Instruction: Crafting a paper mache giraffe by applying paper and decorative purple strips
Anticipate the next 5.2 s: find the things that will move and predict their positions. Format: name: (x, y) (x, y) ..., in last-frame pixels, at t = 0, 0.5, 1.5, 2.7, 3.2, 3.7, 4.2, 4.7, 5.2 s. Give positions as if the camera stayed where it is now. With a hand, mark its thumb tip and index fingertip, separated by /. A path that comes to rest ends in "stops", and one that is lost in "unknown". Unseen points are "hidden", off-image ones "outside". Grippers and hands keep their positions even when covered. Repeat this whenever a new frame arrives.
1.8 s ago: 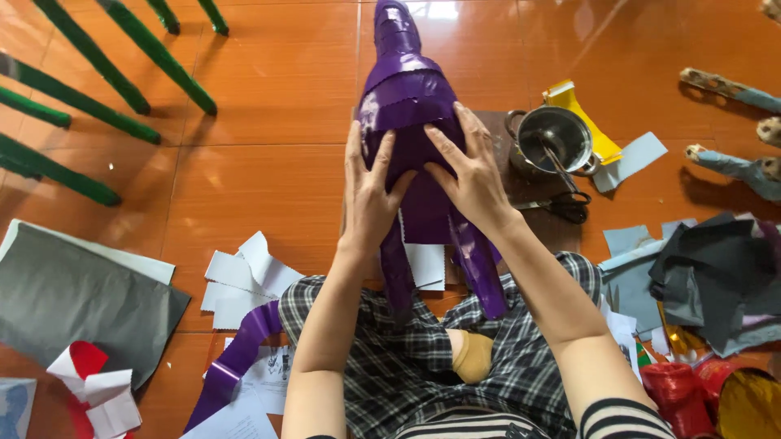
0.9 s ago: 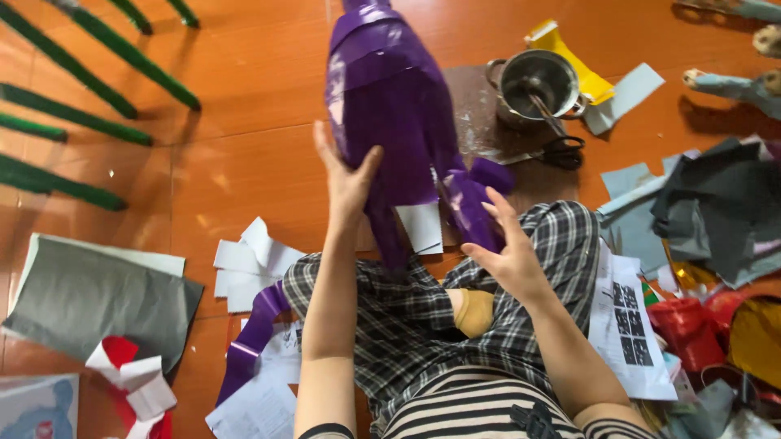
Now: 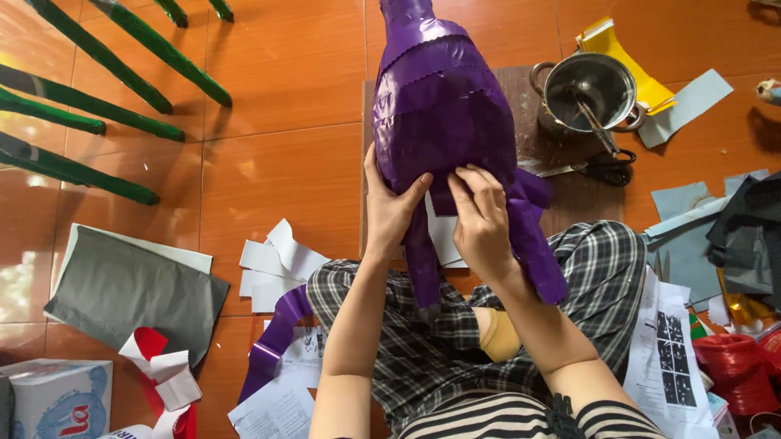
purple paper mache giraffe: (442, 116) (444, 113) (396, 44) (377, 80) (383, 79) (387, 78) (393, 81) (425, 78) (502, 52)
left hand: (437, 173)/(374, 137) (440, 169)/(376, 133) (380, 116)/(339, 97) (388, 158)/(316, 126) (388, 132)/(373, 97) (390, 133)/(372, 96) (387, 136)/(354, 99) (429, 208)/(424, 191) (402, 187)/(376, 174)
right hand: (457, 192)/(445, 177) (454, 183)/(439, 168) (419, 131)/(418, 124) (452, 111)/(449, 98) (420, 121)/(402, 85) (420, 113)/(397, 80) (433, 219)/(418, 169) (404, 266)/(415, 196) (506, 182)/(513, 165)

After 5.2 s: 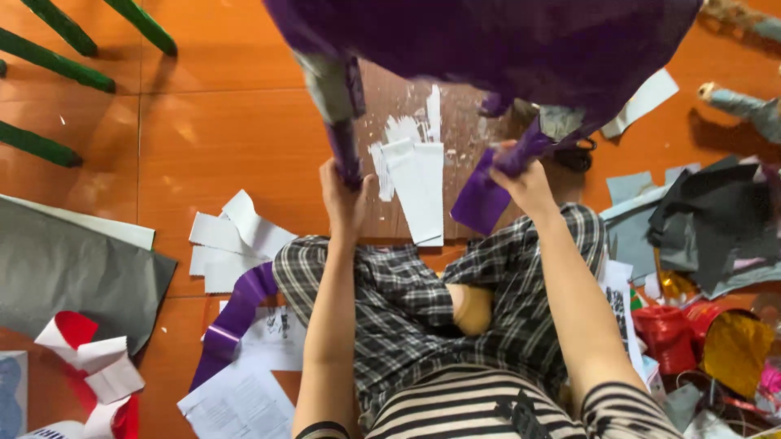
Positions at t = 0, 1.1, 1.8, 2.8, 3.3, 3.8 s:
purple paper mache giraffe: (488, 43) (478, 68) (451, 45) outside hidden hidden
fanned stack of white paper strips: (417, 189) (417, 189) (417, 189) (414, 218) (396, 197) (397, 196)
left hand: (376, 175)/(349, 160) (391, 181)/(345, 150) (392, 149)/(342, 115) outside unknown
right hand: (480, 176)/(488, 160) (476, 182)/(497, 156) (470, 192)/(474, 194) (411, 200)/(411, 178) (405, 207)/(405, 181) (407, 209)/(407, 183)

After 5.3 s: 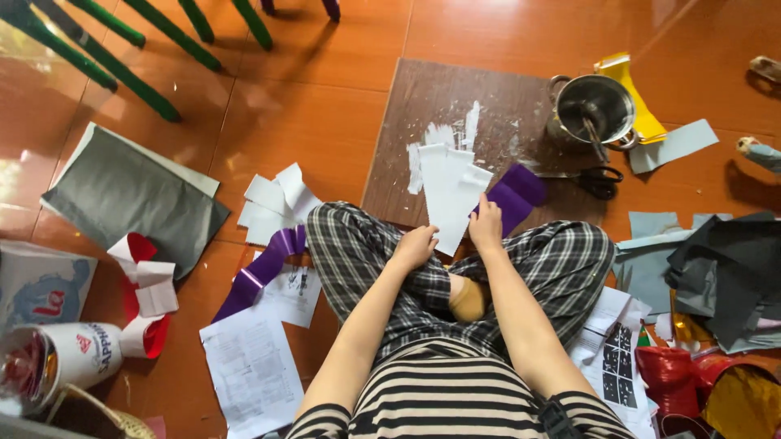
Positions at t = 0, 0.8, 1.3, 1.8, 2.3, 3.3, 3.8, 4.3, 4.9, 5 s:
bamboo giraffe frame partly covered in grey paper: hidden outside outside outside outside (428, 42) (452, 62) (447, 64) (429, 84) (432, 80)
left hand: (436, 243)/(437, 233) (529, 255)/(544, 235) (521, 263)/(536, 240) (519, 266)/(533, 246) (522, 195)/(529, 187) (348, 132)/(328, 107) (358, 138)/(326, 110) (351, 146)/(345, 131) (347, 165)/(330, 142) (346, 164)/(333, 143)
right hand: (471, 216)/(480, 195) outside outside outside outside (483, 168)/(494, 132) (453, 164)/(467, 141) (448, 160)/(462, 151) (465, 129)/(477, 114) (467, 136)/(480, 120)

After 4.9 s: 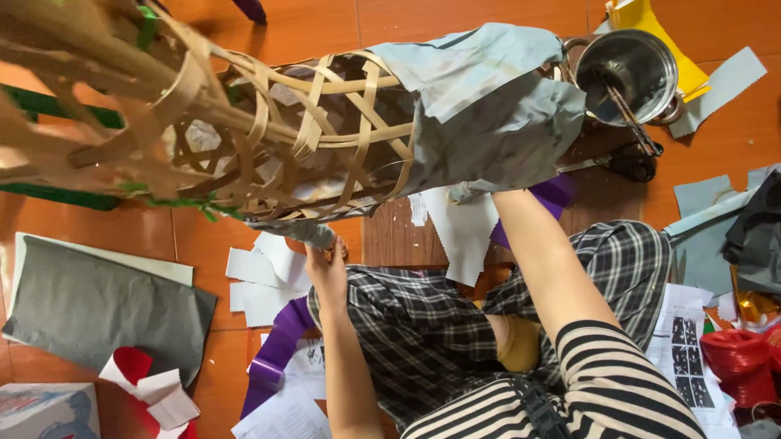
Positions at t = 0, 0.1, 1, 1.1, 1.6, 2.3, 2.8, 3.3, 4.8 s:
bamboo giraffe frame partly covered in grey paper: (409, 128) (410, 123) (413, 111) (414, 111) (419, 99) (435, 68) (437, 49) (396, 70) (366, 88)
left hand: (338, 238)/(312, 220) (337, 238)/(315, 221) (343, 232)/(299, 216) (344, 234)/(305, 217) (347, 234)/(315, 217) (349, 235)/(320, 219) (334, 230)/(306, 220) (284, 178)/(257, 165) outside
right hand: (461, 158)/(471, 137) (466, 167)/(477, 144) (467, 198)/(477, 168) (466, 201)/(480, 171) (463, 190)/(476, 173) (450, 198)/(467, 172) (446, 204)/(463, 186) (425, 265)/(440, 254) outside

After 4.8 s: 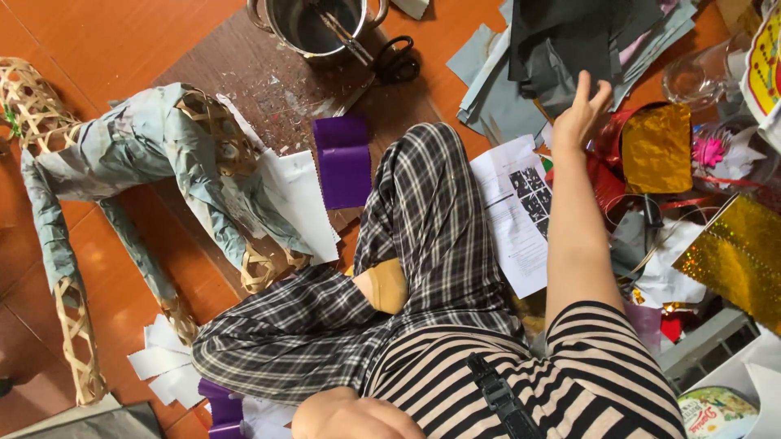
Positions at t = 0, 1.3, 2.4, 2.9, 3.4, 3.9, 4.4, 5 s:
black paper sheet: (574, 43) (387, 218) (327, 160) (315, 179) stops
long purple paper strip: (223, 410) (223, 410) (223, 410) outside (238, 431) (228, 428) stops
bunch of white zigzag-edged paper strips: (161, 351) (161, 351) (161, 351) (161, 351) (161, 351) (161, 351) (192, 389) (259, 406)
left hand: outside (340, 263)/(341, 253) (214, 381)/(207, 374) (218, 414)/(183, 411) (242, 410)/(247, 409) (179, 407)/(169, 407) (178, 414)/(166, 415) (241, 420)/(229, 412)
right hand: (586, 76)/(591, 80) (414, 197)/(434, 176) (331, 170)/(304, 149) (314, 180)/(309, 173) (315, 180)/(312, 174) (337, 180)/(330, 174) (328, 187)/(322, 181) (310, 344)/(273, 334)

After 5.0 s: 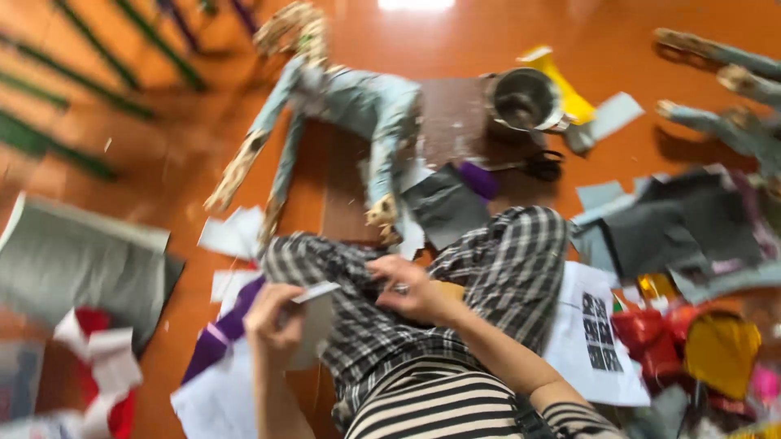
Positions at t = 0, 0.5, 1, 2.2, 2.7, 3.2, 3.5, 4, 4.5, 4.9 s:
bunch of white zigzag-edged paper strips: (311, 315) (422, 300) (482, 285) (368, 307) (343, 279) (253, 305) (238, 324) (257, 335) stops
left hand: (299, 310)/(302, 294) (413, 303)/(420, 268) (430, 327)/(432, 318) (363, 310)/(366, 294) (312, 299)/(329, 288) (263, 303)/(209, 308) (249, 331)/(193, 336) (291, 290)/(266, 287) (286, 293)/(283, 297) (271, 283)/(264, 279)
right hand: (381, 301)/(369, 268) (443, 286)/(439, 281) (552, 249)/(538, 241) (378, 250)/(383, 245) (343, 327)/(343, 323) (341, 339)/(326, 334) (350, 338)/(335, 330) (355, 343)/(342, 337) (363, 346)/(350, 342) (367, 345)/(352, 342)

